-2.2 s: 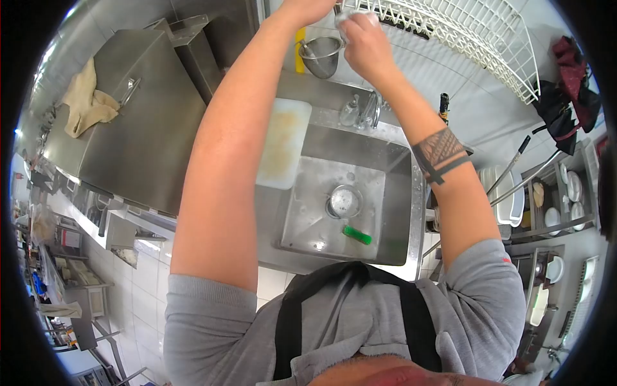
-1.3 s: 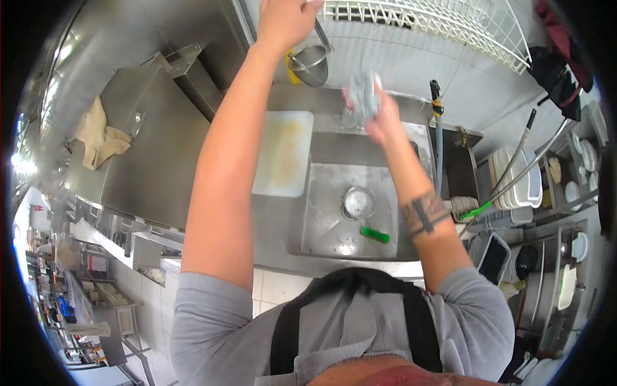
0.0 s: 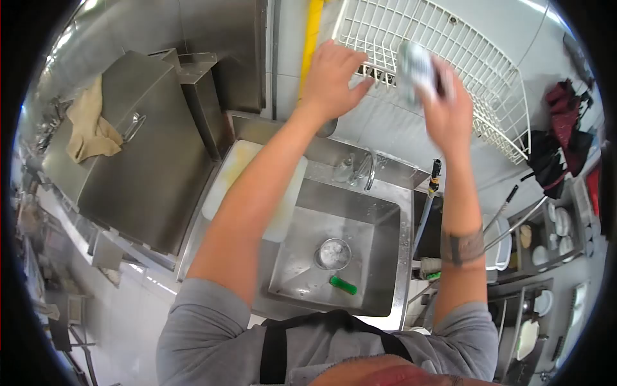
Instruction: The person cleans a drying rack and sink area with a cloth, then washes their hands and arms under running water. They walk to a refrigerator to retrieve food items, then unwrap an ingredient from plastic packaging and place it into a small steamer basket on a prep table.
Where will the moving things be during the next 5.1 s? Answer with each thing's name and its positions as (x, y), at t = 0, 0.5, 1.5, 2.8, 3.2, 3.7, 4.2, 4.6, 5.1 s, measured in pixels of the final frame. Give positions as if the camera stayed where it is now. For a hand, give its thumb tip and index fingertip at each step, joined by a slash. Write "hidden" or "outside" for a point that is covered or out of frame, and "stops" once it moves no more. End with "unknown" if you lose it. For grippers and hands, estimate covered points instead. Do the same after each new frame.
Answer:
soapy gray-green cleaning cloth: (416, 73) (351, 21) (361, 37) (335, 44) (332, 53) (331, 53) (325, 56) (329, 67) (342, 96)
left hand: (371, 77)/(367, 57) (353, 75)/(351, 57) (329, 84)/(331, 65) (327, 40)/(330, 48) (330, 39)/(331, 45) (320, 47)/(324, 51) (321, 59)/(323, 47) (322, 75)/(322, 71) (335, 94)/(336, 86)
right hand: (417, 79)/(429, 55) (358, 10)/(352, 8) (360, 26)/(355, 23) (394, 64)/(393, 63) (393, 61)/(395, 64) (391, 60)/(404, 67) (386, 59)/(394, 64) stops

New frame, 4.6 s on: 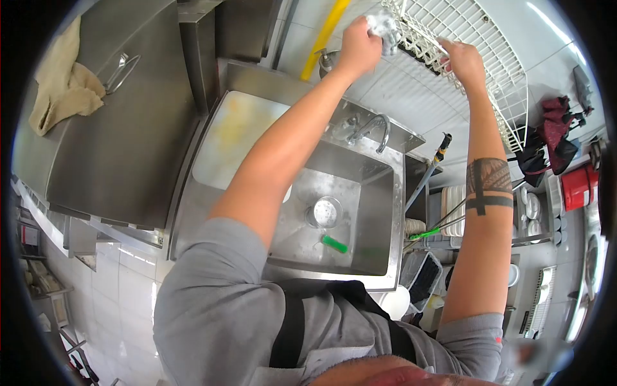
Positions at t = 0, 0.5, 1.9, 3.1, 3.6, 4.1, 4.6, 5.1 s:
soapy gray-green cleaning cloth: (384, 30) (381, 60) outside outside outside outside (340, 3) (322, 203)
left hand: (374, 35)/(374, 31) (374, 56)/(376, 48) (382, 2)/outside (375, 4)/outside outside outside (337, 2)/outside (322, 199)/(322, 189)
right hand: (442, 41)/(440, 46) (441, 42)/(438, 41) (442, 36)/(445, 53) (445, 37)/(447, 55) (448, 37)/(451, 54) (449, 40)/(451, 52) (458, 46)/(456, 49) (330, 202)/(323, 190)

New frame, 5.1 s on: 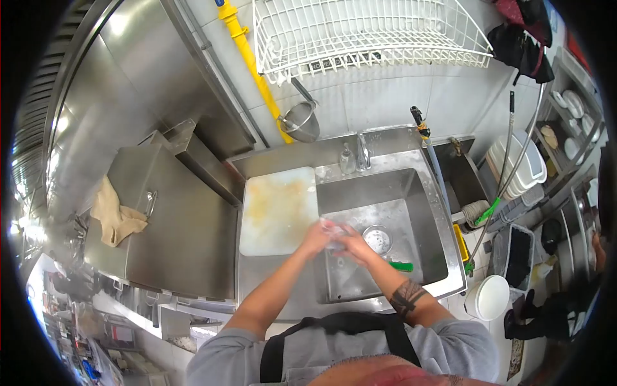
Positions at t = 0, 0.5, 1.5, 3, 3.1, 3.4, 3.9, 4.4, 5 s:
soapy gray-green cleaning cloth: (335, 236) (377, 235) (336, 27) hidden hidden hidden (294, 23) (296, 31) (302, 3)
left hand: (335, 233)/(334, 224) (290, 43)/(287, 32) (274, 54)/(258, 42) (275, 59)/(248, 37) (270, 55)/(251, 37) (270, 56)/(251, 36) (268, 53)/(250, 36) (268, 55)/(261, 48) (266, 56)/(255, 41)
right hand: (332, 233)/(330, 225) (374, 240)/(377, 230) (332, 28)/(331, 8) (267, 10)/(267, 8) (280, 28)/(277, 22) (287, 6)/(284, 4) (305, 19)/(301, 18) (303, 27)/(303, 25) outside

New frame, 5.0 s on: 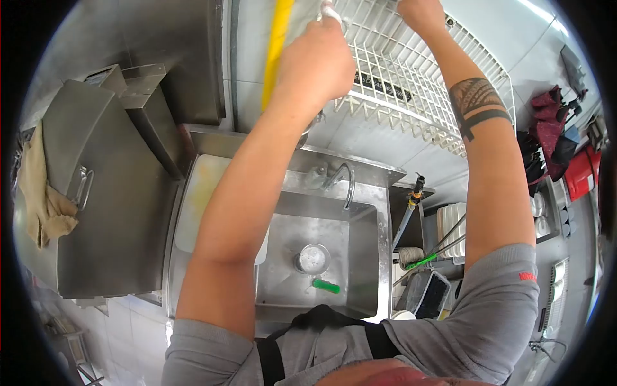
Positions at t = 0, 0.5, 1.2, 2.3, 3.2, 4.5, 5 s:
soapy gray-green cleaning cloth: (393, 7) (380, 29) outside hidden outside outside (379, 11)
left hand: (329, 52)/(322, 19) (330, 50)/(323, 6) (334, 51)/(326, 6) (328, 48)/(329, 5) (328, 51)/(329, 7) (330, 50)/(319, 36) (330, 44)/(322, 37)
right hand: (400, 0)/outside (385, 32)/(384, 21) (430, 1)/outside (484, 31)/(493, 25) outside outside (381, 7)/outside

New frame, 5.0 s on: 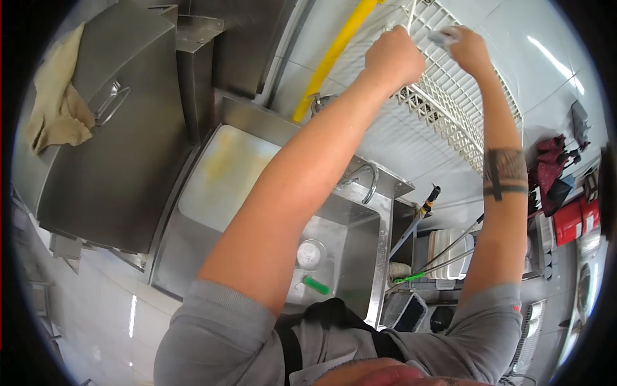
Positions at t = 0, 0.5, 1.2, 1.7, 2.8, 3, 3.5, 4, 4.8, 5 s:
soapy gray-green cleaning cloth: (443, 39) (332, 205) (388, 0) (313, 38) hidden hidden hidden outside (341, 2) (338, 9)
left hand: (409, 51)/(401, 44) (408, 56)/(398, 47) (214, 247)/(213, 247) (238, 181)/(240, 178) outside outside outside outside (355, 26)/(350, 9) (358, 36)/(360, 17)
right hand: (446, 36)/(443, 26) (337, 210)/(332, 192) (383, 4)/(394, 2) (317, 42)/(319, 38) (298, 279)/(296, 277) (298, 276)/(296, 273) (298, 287)/(298, 285) (300, 291)/(302, 285) (304, 295)/(306, 292) (299, 291)/(301, 288)

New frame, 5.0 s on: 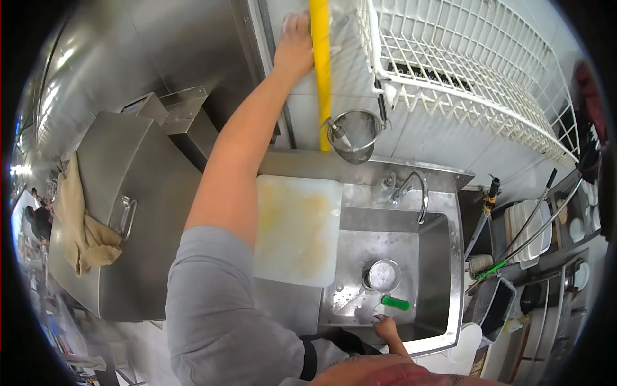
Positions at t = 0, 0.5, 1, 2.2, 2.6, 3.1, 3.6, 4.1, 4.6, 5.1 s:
soapy gray-green cleaning cloth: (294, 21) (288, 22) (289, 10) outside outside outside outside (337, 10) (342, 14) (347, 19)
left hand: (333, 38)/(323, 16) (313, 37)/(314, 25) (317, 23)/(326, 9) (321, 46)/(323, 34) (321, 127)/(324, 115) (309, 267)/(314, 265) (286, 283)/(291, 279) (286, 290)/(291, 287) (278, 292)/(283, 290) (276, 294)/(281, 292)
right hand: (373, 318)/(376, 314) (380, 319)/(382, 316) (375, 319)/(377, 319) outside outside outside outside (327, 4)/outside outside (308, 24)/(353, 11)

